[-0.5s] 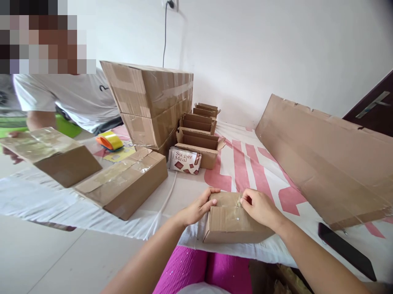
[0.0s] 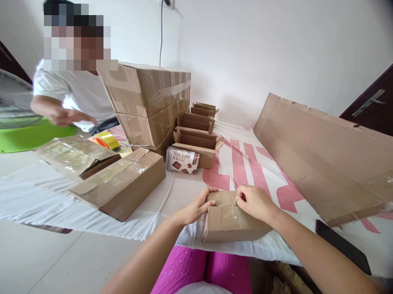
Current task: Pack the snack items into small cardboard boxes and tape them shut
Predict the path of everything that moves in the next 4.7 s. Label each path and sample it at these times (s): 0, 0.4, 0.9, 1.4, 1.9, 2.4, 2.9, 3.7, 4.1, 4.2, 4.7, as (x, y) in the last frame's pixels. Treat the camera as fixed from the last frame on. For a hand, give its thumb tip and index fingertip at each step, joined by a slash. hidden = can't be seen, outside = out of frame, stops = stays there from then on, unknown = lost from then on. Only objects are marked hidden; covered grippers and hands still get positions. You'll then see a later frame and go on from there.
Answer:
strip of clear tape: (235, 202) (240, 199) (257, 183) (236, 197) (331, 224) hidden hidden hidden hidden hidden hidden
left hand: (216, 201)/(218, 192) (216, 201)/(218, 192) (213, 201)/(216, 192) (219, 206)/(217, 193) (220, 200)/(215, 189) (219, 192)/(213, 189) (214, 194)/(206, 193) (223, 221)/(222, 206) (222, 228)/(230, 219) (223, 242)/(237, 239) (216, 266)/(220, 260)
right hand: (241, 198)/(241, 202) (243, 197)/(245, 198) (259, 177)/(261, 178) (244, 195)/(236, 189) (337, 227)/(333, 225) (302, 272)/(306, 255) (297, 244)/(295, 236) (253, 214)/(246, 209) (251, 223)/(249, 212) (255, 231)/(249, 223) (246, 236)/(244, 225)

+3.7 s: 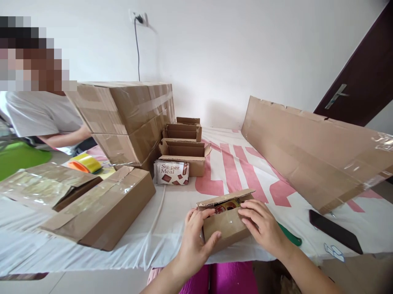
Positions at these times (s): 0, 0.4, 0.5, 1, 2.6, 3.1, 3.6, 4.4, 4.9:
small cardboard box: (226, 220) (229, 218) (230, 219) (232, 222) hidden hidden (236, 223) (231, 223) (234, 234)
yellow snack box: (226, 207) (226, 207) (226, 207) (226, 207) (226, 207) (226, 207) (226, 207) (225, 215) (261, 210)
left hand: (218, 229)/(215, 214) (217, 237)/(223, 226) (220, 252)/(231, 246) (217, 278)/(220, 271) unknown
right hand: (247, 216)/(239, 212) (244, 226)/(241, 215) (249, 233)/(243, 227) (243, 240)/(240, 229) (328, 229)/(320, 234) unknown

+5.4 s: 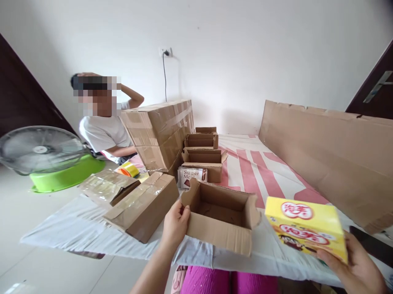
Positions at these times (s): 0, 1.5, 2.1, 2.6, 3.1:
small cardboard box: (219, 216) (206, 197) (206, 197) (193, 190) (196, 183)
yellow snack box: (304, 229) (249, 244) (222, 226) (206, 216) (215, 207)
left hand: (188, 204)/(188, 210) (230, 252)/(225, 229) (191, 230)/(182, 213) (178, 213)/(167, 204) (195, 197)/(191, 204)
right hand: (312, 245)/(315, 226) (269, 263)/(258, 236) (231, 236)/(233, 226) (216, 221)/(217, 206) (223, 215)/(226, 204)

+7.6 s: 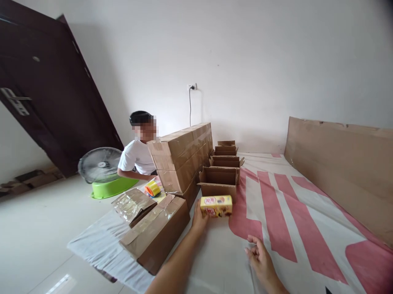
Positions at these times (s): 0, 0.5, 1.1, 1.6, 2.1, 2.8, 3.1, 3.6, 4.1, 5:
long taped cardboard box: (157, 231) (157, 231) (165, 229) (262, 276) (268, 274) (260, 274) (256, 275) (262, 274) (268, 274) (288, 280)
green utility knife: hidden hidden outside outside outside (276, 278) (240, 252) (290, 257) (353, 288) hidden
left hand: (214, 215)/(207, 206) (210, 225)/(209, 217) (157, 246)/(148, 227) outside/(228, 243) outside/(226, 262) outside/(219, 266) (223, 293)/(225, 270) (223, 289)/(225, 270) (222, 290)/(222, 266) (223, 268)/(223, 251)
right hand: (246, 248)/(247, 240) (246, 252)/(248, 246) (232, 281)/(231, 257) outside outside unknown

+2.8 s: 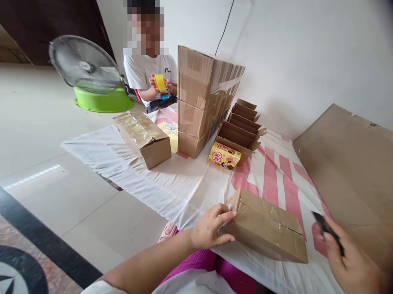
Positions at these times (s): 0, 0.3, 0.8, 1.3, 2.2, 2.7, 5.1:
long taped cardboard box: (267, 226) (263, 225) (263, 224) (266, 226) (267, 229) (268, 231) (231, 211)
green utility knife: (280, 233) (265, 210) (313, 228) (331, 252) hidden hidden outside
left hand: (234, 239)/(236, 212) (236, 230)/(241, 216) (233, 226)/(239, 216) (230, 226)/(237, 212) (232, 212)/(231, 199) (233, 209)/(229, 206) unknown

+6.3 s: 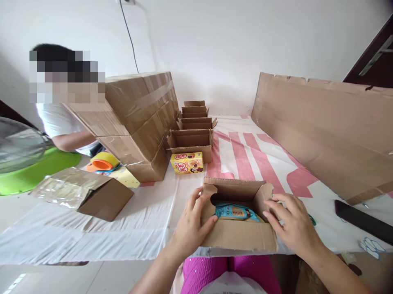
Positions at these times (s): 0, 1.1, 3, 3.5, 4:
long taped cardboard box: (236, 216) (232, 218) (231, 211) (210, 196) (192, 183)
blue snack pouch: (236, 213) (236, 213) (227, 216) (254, 205) (285, 194)
left hand: (212, 214)/(211, 196) (221, 210)/(217, 206) (215, 237)/(212, 212) unknown
right hand: (267, 212)/(263, 204) (256, 205)/(255, 185) (250, 215)/(249, 220) unknown

